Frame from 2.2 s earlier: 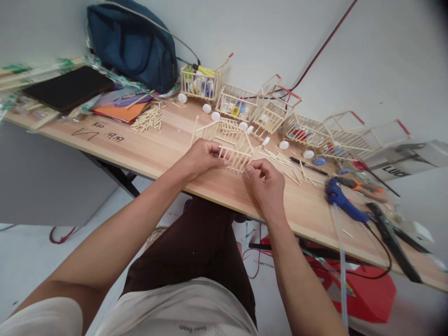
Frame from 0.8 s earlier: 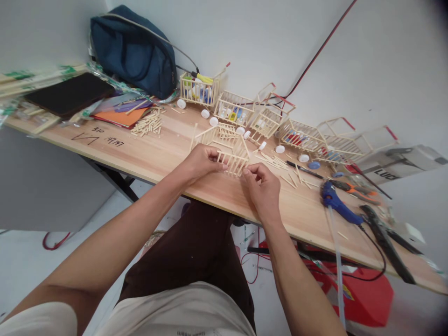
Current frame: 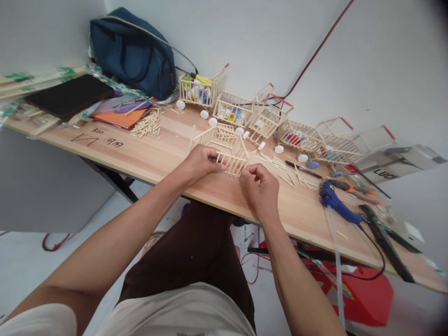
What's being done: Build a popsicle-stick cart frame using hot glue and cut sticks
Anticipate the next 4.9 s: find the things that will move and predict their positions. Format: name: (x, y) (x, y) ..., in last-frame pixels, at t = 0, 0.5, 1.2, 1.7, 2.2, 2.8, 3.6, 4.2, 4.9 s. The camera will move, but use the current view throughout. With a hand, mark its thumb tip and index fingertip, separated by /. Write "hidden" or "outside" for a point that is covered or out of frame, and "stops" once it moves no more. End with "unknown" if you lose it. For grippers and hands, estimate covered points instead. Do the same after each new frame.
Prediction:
left hand: (231, 171)/(226, 167) (230, 171)/(227, 166) (229, 170)/(226, 167) (226, 170)/(223, 167) (227, 172)/(223, 168) (227, 171)/(224, 166) (230, 171)/(223, 167) (232, 170)/(227, 153) (243, 165)/(237, 165)

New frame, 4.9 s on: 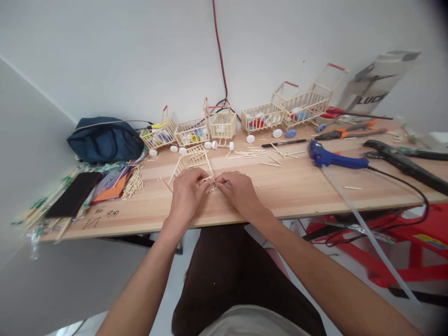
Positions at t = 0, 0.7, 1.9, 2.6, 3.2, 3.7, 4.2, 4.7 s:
left hand: (212, 179)/(208, 182) (212, 180)/(209, 181) (211, 191)/(206, 181) (210, 187)/(207, 186) (210, 186)/(207, 186) (212, 185)/(206, 187) (213, 179)/(210, 181) (212, 179)/(209, 178)

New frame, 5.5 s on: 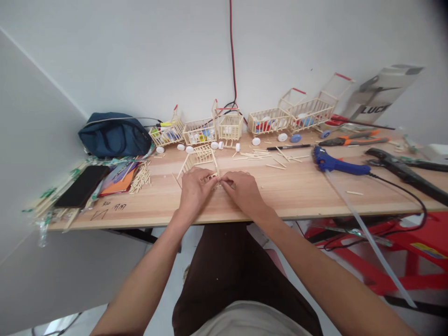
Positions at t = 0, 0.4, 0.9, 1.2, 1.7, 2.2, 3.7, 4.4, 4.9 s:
wooden stick cart frame: (199, 168) (197, 168) (191, 169) (189, 172) (187, 175) stops
right hand: (221, 182)/(221, 185) (226, 174)/(224, 173) (220, 173)/(223, 177) (219, 174)/(223, 179) (220, 174)/(222, 178) (219, 174)/(223, 179) stops

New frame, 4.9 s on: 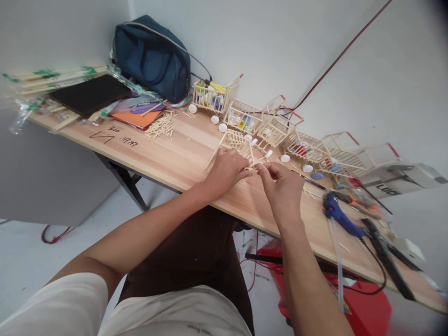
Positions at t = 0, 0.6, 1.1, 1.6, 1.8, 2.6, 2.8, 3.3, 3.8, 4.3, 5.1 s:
wooden stick cart frame: (232, 155) (233, 155) (233, 154) (233, 154) (234, 154) (249, 155) (249, 155) (248, 158) (257, 167) (260, 170) (256, 167)
left hand: (253, 171)/(245, 173) (254, 171)/(246, 173) (254, 171)/(245, 173) (253, 175)/(245, 173) (252, 177)/(250, 169) (244, 170)/(258, 161) (202, 140)/(221, 131) (229, 160)/(228, 164) (240, 169)/(242, 171) (247, 177)/(254, 181) (248, 153)/(262, 167)
right hand: (261, 165)/(256, 173) (261, 166)/(255, 174) (260, 166)/(255, 173) (260, 166)/(255, 173) (261, 167)/(256, 173) (271, 175)/(264, 177) (270, 182)/(263, 183) (269, 187)/(262, 188) (277, 191)/(270, 193) (290, 194)/(281, 195) (294, 199)/(285, 199)

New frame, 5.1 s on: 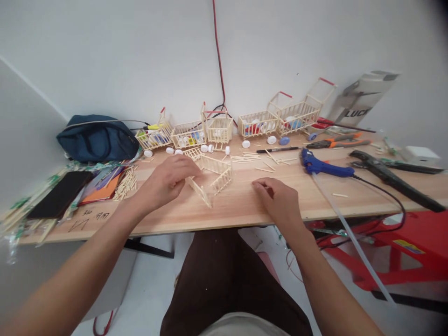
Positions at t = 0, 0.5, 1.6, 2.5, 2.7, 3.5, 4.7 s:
left hand: (184, 175)/(205, 178) (179, 158)/(182, 154) (187, 173)/(197, 159) (225, 168)/(234, 171) (224, 169)/(231, 175) (223, 166)/(225, 175) (215, 153)/(224, 155)
right hand: (258, 184)/(254, 187) (256, 178)/(253, 179) (229, 157)/(230, 162) (229, 157)/(228, 161) (231, 155)/(229, 158) (324, 154)/(322, 156) (326, 167)/(325, 156)

